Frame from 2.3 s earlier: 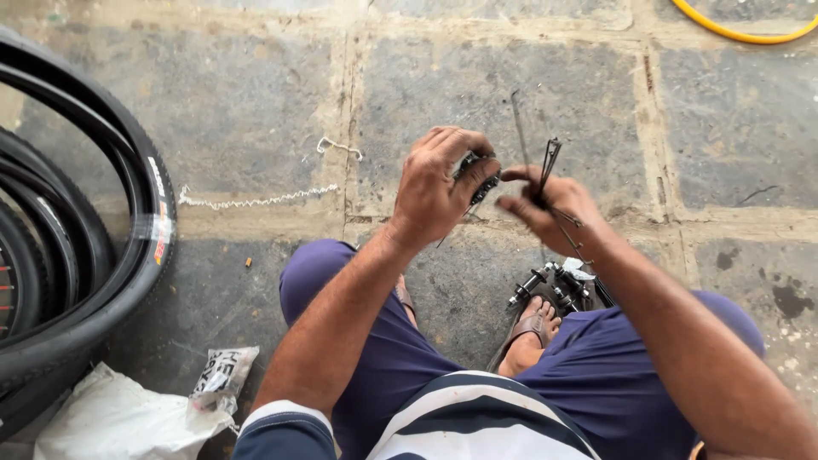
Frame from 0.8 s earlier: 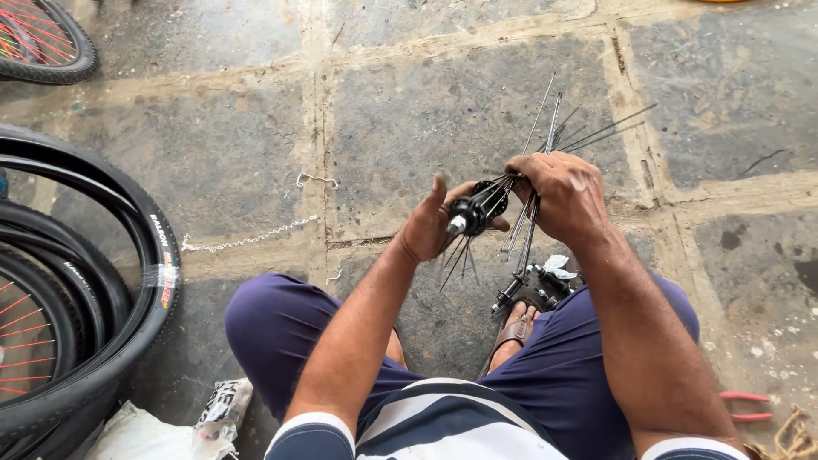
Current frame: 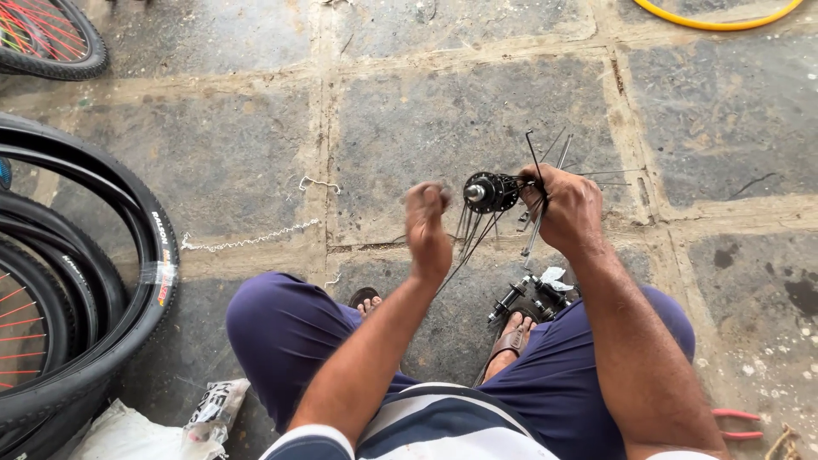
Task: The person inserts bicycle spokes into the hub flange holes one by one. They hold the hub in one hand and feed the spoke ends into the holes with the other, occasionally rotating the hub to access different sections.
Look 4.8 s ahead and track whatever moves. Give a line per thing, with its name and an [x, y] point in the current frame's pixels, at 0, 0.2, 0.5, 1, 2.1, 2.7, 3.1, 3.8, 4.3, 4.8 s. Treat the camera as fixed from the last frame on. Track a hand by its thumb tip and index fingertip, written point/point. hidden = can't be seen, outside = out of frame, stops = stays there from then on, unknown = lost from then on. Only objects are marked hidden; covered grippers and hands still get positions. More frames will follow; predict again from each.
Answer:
black bicycle hub with threaded spokes: [489, 192] [487, 196] [493, 199] [494, 196] [456, 181] [391, 247] [404, 248] [410, 251] [408, 255] [412, 267]
bunch of loose black spokes: [541, 198] [539, 205] [545, 209] [563, 191] [540, 201] [528, 251] [509, 265] [498, 258] [532, 252] [489, 262]
left hand: [446, 195]/[450, 188] [492, 233]/[478, 231] [502, 218]/[495, 212] [431, 176]/[440, 174] [446, 209]/[409, 205] [350, 214]/[348, 219] [384, 217]/[350, 224] [388, 220]/[352, 227] [383, 222]/[349, 225] [387, 232]/[353, 232]
right hand: [519, 178]/[524, 183] [520, 181]/[524, 183] [526, 186]/[532, 187] [545, 167]/[550, 165] [505, 209]/[509, 191] [501, 237]/[491, 236] [481, 251]/[481, 242] [466, 246]/[464, 241] [491, 240]/[486, 226] [448, 252]/[445, 250]

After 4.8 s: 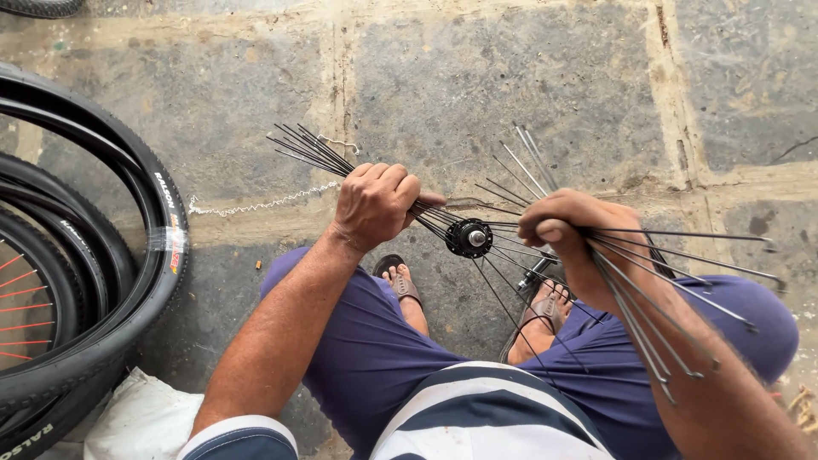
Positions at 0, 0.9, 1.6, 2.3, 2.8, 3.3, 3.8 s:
black bicycle hub with threaded spokes: [469, 238] [466, 231] [446, 235] [450, 237] [454, 228] [462, 224] [461, 218]
bunch of loose black spokes: [585, 236] [561, 261] [541, 198] [544, 182] [557, 170] [564, 203] [547, 205]
left hand: [443, 200]/[404, 199] [440, 194]/[398, 197] [428, 195]/[384, 195] [432, 197]/[388, 195] [433, 190]/[387, 190] [438, 186]/[391, 189] [436, 182]/[391, 186]
right hand: [539, 225]/[527, 222] [499, 234]/[493, 219] [507, 191]/[493, 165] [505, 172]/[492, 143] [521, 144]/[500, 150] [523, 185]/[514, 187] [509, 206]/[498, 183]

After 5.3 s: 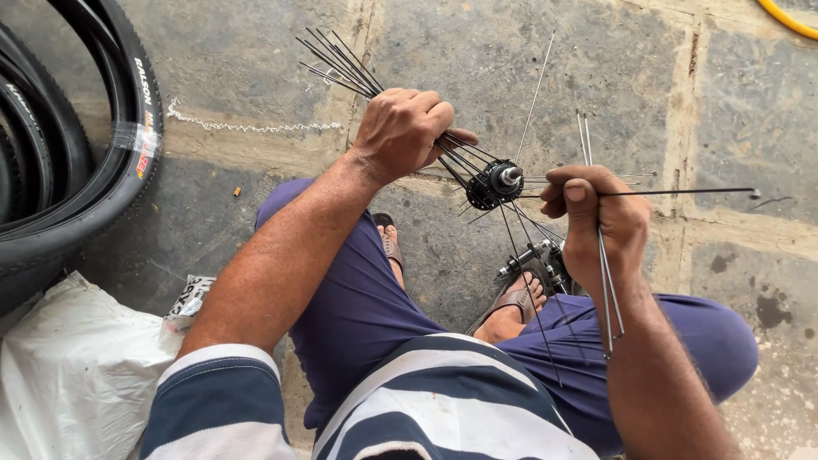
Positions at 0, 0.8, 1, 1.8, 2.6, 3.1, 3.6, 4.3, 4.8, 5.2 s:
black bicycle hub with threaded spokes: [495, 184] [487, 175] [487, 173] [480, 169] [473, 166] [483, 167] [592, 174] [553, 130] [523, 163] [536, 193]
bunch of loose black spokes: [598, 217] [664, 183] [647, 184] [606, 160] hidden hidden hidden hidden hidden hidden
left hand: [476, 136]/[428, 132] [467, 129]/[420, 127] [466, 128]/[420, 127] [457, 123]/[412, 121] [453, 124]/[408, 122] [489, 132]/[445, 111] [654, 120]/[621, 78] outside [480, 193]/[471, 112] [550, 219]/[535, 198]
right hand: [567, 176]/[551, 174] [640, 183]/[602, 182] [607, 176]/[576, 175] [534, 173]/[538, 147] [555, 190]/[598, 142] [578, 191]/[596, 169] [555, 265]/[636, 117] [489, 224]/[480, 204] [688, 144]/[695, 172] [610, 161]/[625, 171]

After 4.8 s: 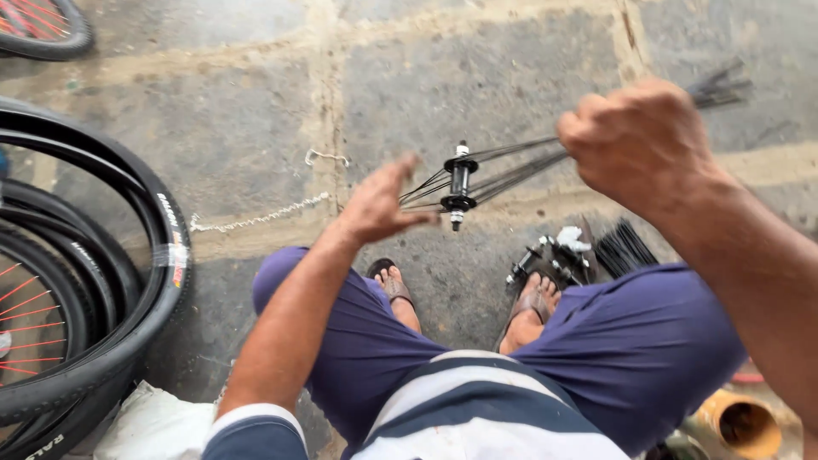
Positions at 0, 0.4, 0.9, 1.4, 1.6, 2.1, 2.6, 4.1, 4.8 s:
black bicycle hub with threaded spokes: [459, 184] [480, 205] [445, 231] [439, 221] [440, 209] [436, 192] [394, 158] [381, 167] [404, 187]
bunch of loose black spokes: hidden hidden hidden hidden hidden [677, 257] [780, 258] [765, 249] [628, 195]
left hand: [439, 218]/[414, 154] [504, 223]/[487, 208] [452, 187]/[435, 190] [428, 188]/[417, 183] [432, 177]/[425, 181] [436, 154]/[429, 174] [386, 107]/[389, 137] [343, 121]/[354, 138] [373, 139]/[386, 156]
right hand: [586, 125]/[604, 146] [529, 160]/[544, 164] [716, 178]/[719, 171] [659, 248]/[663, 237] [653, 257]/[659, 251] [662, 265]/[666, 264] [780, 244]/[760, 233] [798, 235]/[770, 237] [607, 185]/[593, 176]

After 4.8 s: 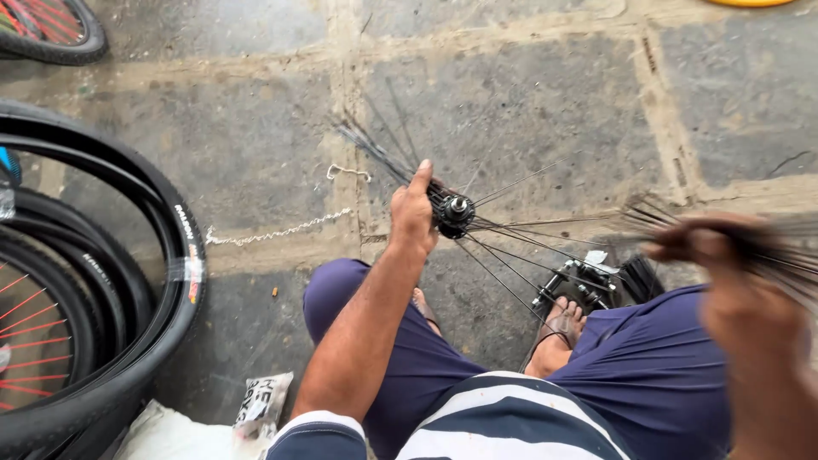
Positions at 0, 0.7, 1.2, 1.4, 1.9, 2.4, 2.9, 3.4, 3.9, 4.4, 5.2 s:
bunch of loose black spokes: [735, 243] [543, 204] [521, 192] [505, 196] [490, 213] [506, 190] [491, 198] [598, 199] [532, 211] [618, 175] [572, 160]
right hand: [710, 230]/[690, 220] [499, 193]/[490, 193] [495, 188]/[490, 190] [485, 196]/[481, 196] [481, 201]/[477, 200] [479, 183]/[475, 197] [467, 192]/[468, 201] [551, 180]/[538, 188] [497, 202]/[492, 208] [581, 158]/[577, 169] [526, 134]/[520, 133]

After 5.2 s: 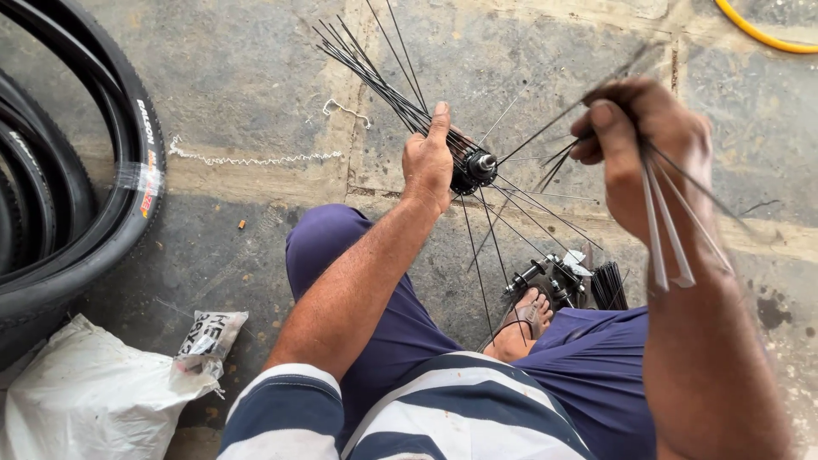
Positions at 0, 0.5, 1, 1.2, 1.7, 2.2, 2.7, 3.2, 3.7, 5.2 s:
bunch of loose black spokes: [642, 147] [613, 155] [600, 172] [594, 166] [563, 169] [598, 132] [630, 147] [551, 187] [635, 189] [573, 213]
right hand: [601, 106]/[591, 104] [584, 119]/[588, 117] [575, 145]/[579, 142] [567, 142]/[571, 139] [543, 142]/[540, 142] [564, 95]/[555, 101] [587, 95]/[570, 105] [520, 150]/[518, 146] [608, 153]/[584, 150] [548, 179]/[551, 179]

